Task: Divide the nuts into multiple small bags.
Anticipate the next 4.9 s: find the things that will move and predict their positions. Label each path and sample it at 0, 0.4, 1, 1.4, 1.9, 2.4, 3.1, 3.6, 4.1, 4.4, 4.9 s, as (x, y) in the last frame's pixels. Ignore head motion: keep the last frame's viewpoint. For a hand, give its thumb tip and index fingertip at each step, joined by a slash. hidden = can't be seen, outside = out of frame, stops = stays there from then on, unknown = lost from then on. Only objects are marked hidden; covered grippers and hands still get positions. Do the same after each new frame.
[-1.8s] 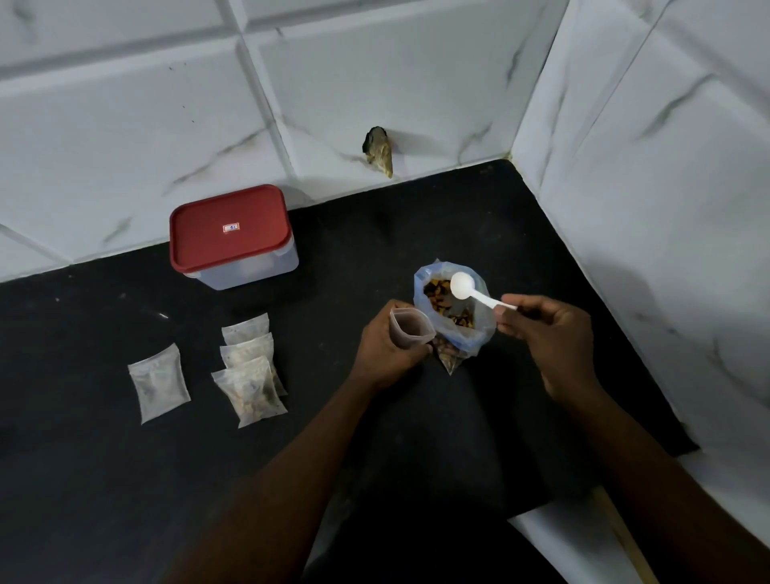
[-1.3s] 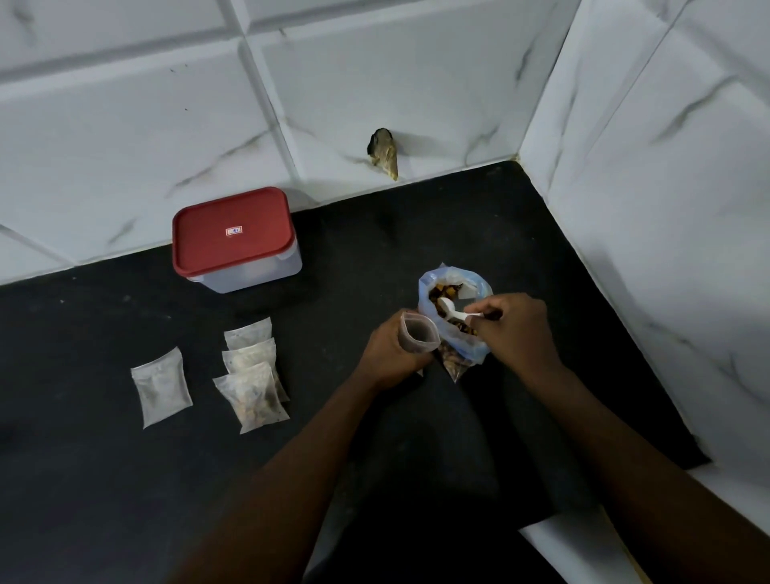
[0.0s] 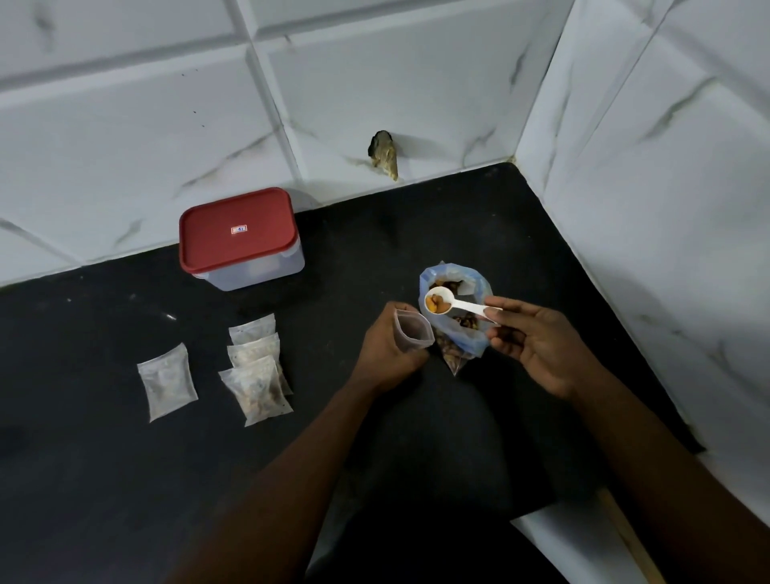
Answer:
white plastic measuring spoon: (461, 306) (441, 337) (465, 322) (484, 302) (472, 313) (474, 313) (457, 305) (431, 343) (485, 311) (466, 314) (464, 314)
small clear zip bag: (413, 331) (415, 339) (417, 343) (418, 346) (420, 346) (416, 344) (411, 336) (411, 347) (410, 341) (408, 345) (365, 361)
left hand: (426, 350)/(418, 318) (429, 355)/(422, 327) (429, 363)/(426, 331) (430, 366)/(430, 337) (429, 366)/(433, 342) (427, 363)/(429, 338) (434, 355)/(421, 324) (431, 359)/(422, 333) (429, 361)/(421, 333) (423, 370)/(414, 329) (384, 364)/(377, 337)
right hand: (490, 315)/(484, 303) (466, 346)/(460, 328) (495, 338)/(495, 323) (501, 300)/(493, 292) (494, 309)/(484, 304) (499, 319)/(491, 313) (494, 309)/(486, 295) (464, 360)/(453, 346) (502, 322)/(506, 308) (478, 329)/(486, 308) (387, 364)/(387, 352)

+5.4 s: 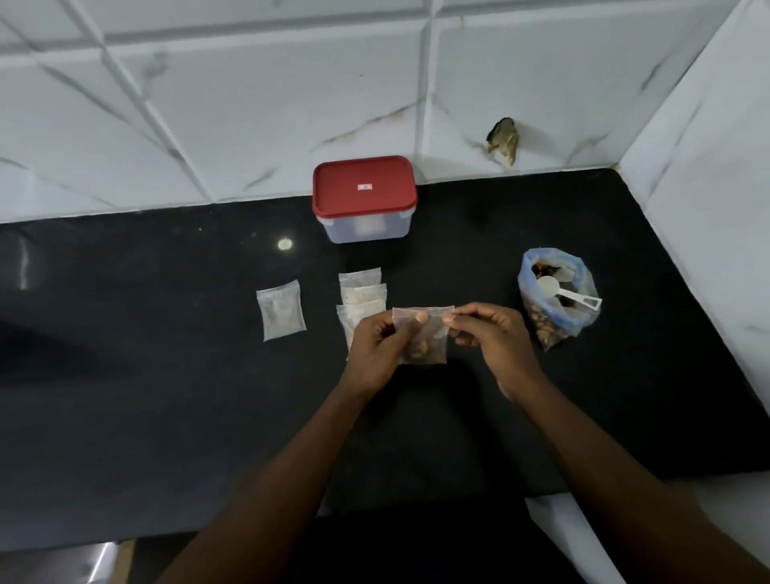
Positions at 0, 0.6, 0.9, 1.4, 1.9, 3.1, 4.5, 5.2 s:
small clear zip bag: (422, 335) (383, 345) (383, 356) (371, 351) (370, 350) (363, 348) stops
small clear zip bag: (280, 311) (280, 311) (280, 311) (280, 311) (280, 311) (291, 318) (428, 302) (522, 297)
left hand: (417, 314)/(423, 330) (372, 326)/(384, 336) (360, 333)/(378, 354) (355, 334)/(362, 339) (342, 334)/(344, 331) (282, 327)/(282, 322) (458, 325)/(435, 275) (549, 313)/(534, 274)
right hand: (449, 318)/(445, 318) (394, 328)/(391, 327) (390, 334)/(383, 335) (379, 333)/(381, 331) (377, 327)/(385, 326) (340, 314)/(343, 316) (448, 293)/(439, 297) (545, 290)/(551, 284)

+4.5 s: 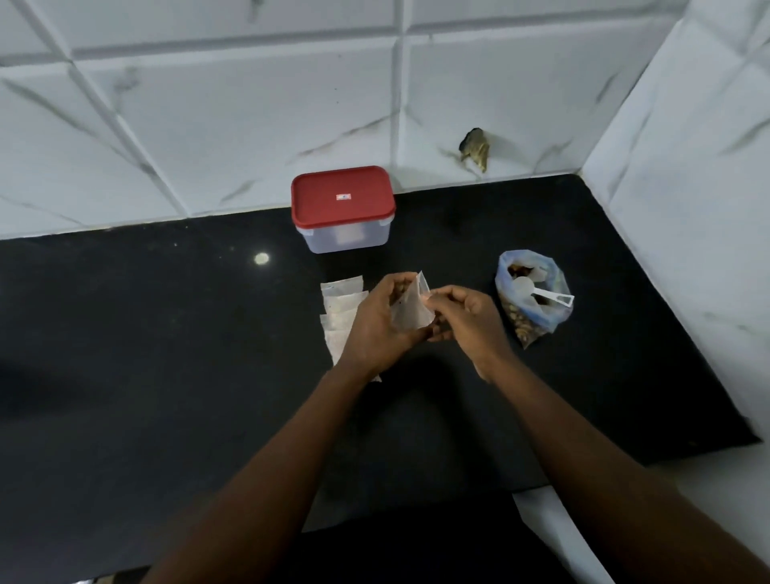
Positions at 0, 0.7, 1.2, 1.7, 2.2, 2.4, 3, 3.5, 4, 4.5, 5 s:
white plastic measuring spoon: (541, 293) (541, 293) (541, 293) (541, 293) (541, 293) (541, 293) (550, 289) (543, 280) (536, 277) (528, 278) (532, 273)
small clear zip bag: (411, 306) (509, 294) (522, 287) (515, 281) (514, 280) (506, 282) (517, 297) (512, 300) (507, 281) stops
left hand: (441, 326)/(417, 279) (526, 311)/(510, 274) (530, 309)/(515, 271) (525, 307)/(508, 272) (530, 298)/(508, 275) (524, 303)/(499, 276) (534, 318)/(518, 271) (527, 318)/(515, 290) (520, 302)/(509, 263) (514, 297)/(504, 260) (520, 293)/(504, 259)
right hand: (430, 296)/(422, 300) (521, 289)/(526, 283) (515, 294)/(520, 289) (520, 283)/(517, 282) (533, 261)/(521, 290) (560, 274)/(564, 270) (570, 298)/(573, 284) (554, 294)/(556, 285) (545, 292)/(545, 284) (538, 290)/(537, 289) (542, 286)/(540, 279)

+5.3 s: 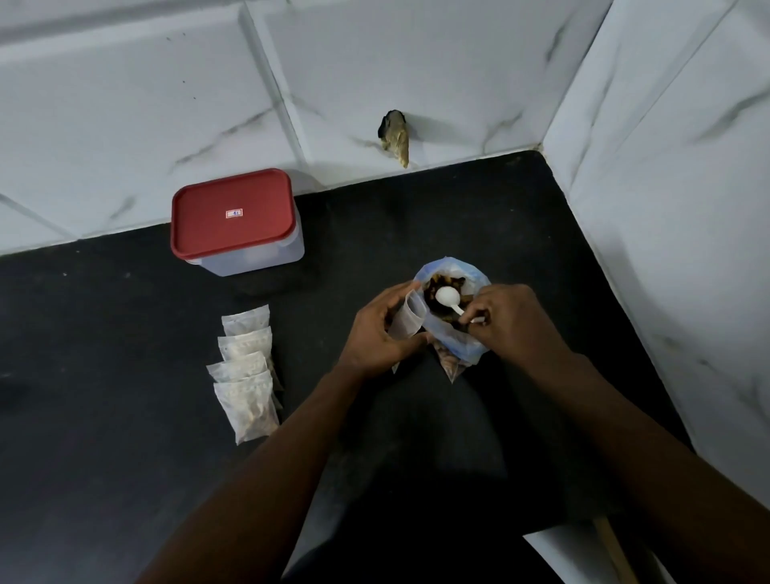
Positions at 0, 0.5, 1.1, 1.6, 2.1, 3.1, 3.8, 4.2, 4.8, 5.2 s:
white plastic measuring spoon: (458, 309) (446, 302) (458, 301) (473, 292) (462, 316) (456, 298) (448, 303) (430, 326) (474, 293) (473, 299)
small clear zip bag: (407, 319) (407, 318) (407, 318) (406, 319) (406, 320) (408, 318) (400, 319) (407, 327) (402, 320) (404, 336)
left hand: (432, 329)/(418, 283) (431, 328)/(417, 282) (428, 329)/(416, 282) (428, 331)/(416, 283) (429, 334)/(415, 283) (428, 335)/(415, 288) (427, 335)/(409, 288) (428, 338)/(417, 299) (425, 338)/(413, 304) (423, 355)/(413, 323)
right hand: (465, 321)/(460, 316) (452, 310)/(451, 306) (466, 313)/(462, 304) (483, 296)/(480, 290) (473, 321)/(466, 311) (473, 309)/(467, 301) (479, 316)/(470, 300) (454, 344)/(447, 326) (498, 308)/(498, 291) (484, 303)/(473, 299)

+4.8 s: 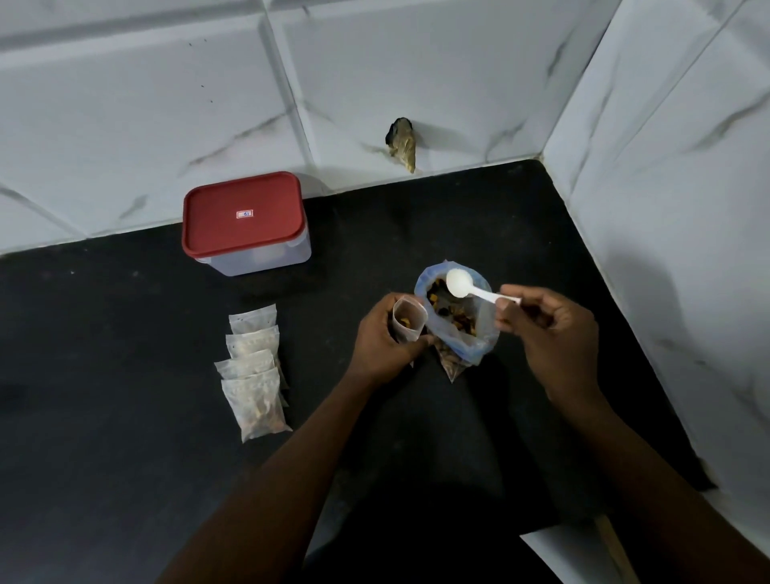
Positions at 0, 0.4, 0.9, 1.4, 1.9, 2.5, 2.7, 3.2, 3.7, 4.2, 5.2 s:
white plastic measuring spoon: (480, 293) (478, 300) (471, 320) (464, 323) (464, 316) (467, 299) (451, 312) (438, 336) (442, 336) (473, 300) (466, 295)
small clear zip bag: (408, 319) (410, 335) (421, 346) (423, 352) (421, 348) (409, 331) (406, 329) (412, 334) (411, 332) (406, 333) (400, 328)
left hand: (431, 337)/(419, 304) (428, 354)/(419, 323) (432, 364)/(426, 334) (434, 368)/(427, 338) (432, 365)/(427, 333) (429, 352)/(417, 320) (434, 347)/(421, 312) (436, 348)/(425, 323) (437, 350)/(427, 321) (432, 353)/(420, 317) (425, 346)/(416, 317)
right hand: (503, 307)/(504, 291) (488, 304)/(478, 299) (483, 317)/(473, 312) (487, 325)/(477, 319) (487, 324)/(477, 317) (495, 309)/(484, 298) (483, 318)/(471, 308) (462, 340)/(455, 319) (471, 357)/(467, 339) (487, 303)/(487, 288) (493, 299)/(492, 292)

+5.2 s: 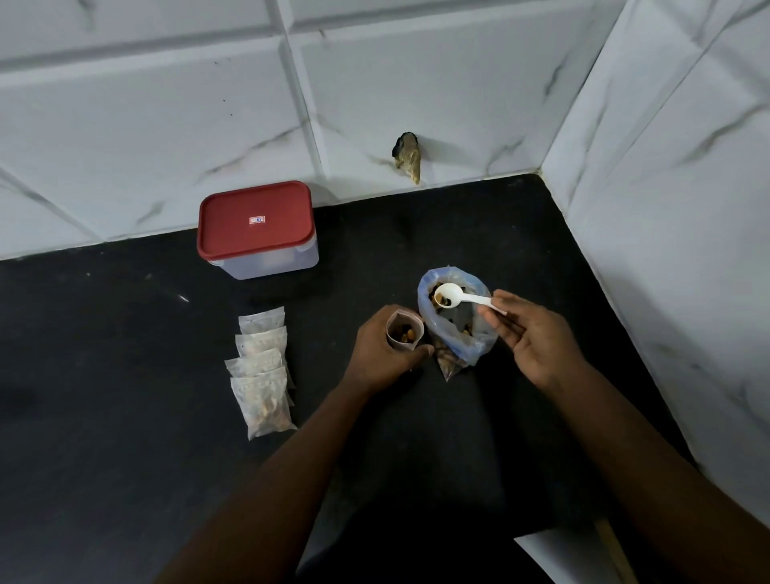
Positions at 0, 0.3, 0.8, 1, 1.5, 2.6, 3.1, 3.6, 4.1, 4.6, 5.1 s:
white plastic measuring spoon: (468, 297) (449, 314) (428, 351) (434, 349) (472, 325) (458, 338) stops
small clear zip bag: (404, 330) (409, 332) (410, 345) (411, 350) (403, 352) (268, 428) (258, 422) (255, 432) (250, 434) (260, 425) (258, 432)
left hand: (429, 348)/(420, 319) (434, 349)/(426, 321) (436, 358)/(425, 336) (439, 361)/(429, 335) (439, 375)/(415, 350) (259, 411)/(273, 391) (240, 404)/(257, 412) (241, 413)/(258, 414) (222, 415)/(234, 420) (230, 412)/(241, 413) (226, 411)/(229, 406)
right hand: (494, 302)/(493, 296) (478, 316)/(475, 299) (453, 367)/(441, 358) (459, 370)/(453, 356) (481, 337)/(488, 323) (294, 408)/(289, 405) (279, 401)/(272, 402) (265, 410)/(257, 415) (259, 415)/(260, 413) (281, 402)/(284, 396) (284, 399)/(286, 395)

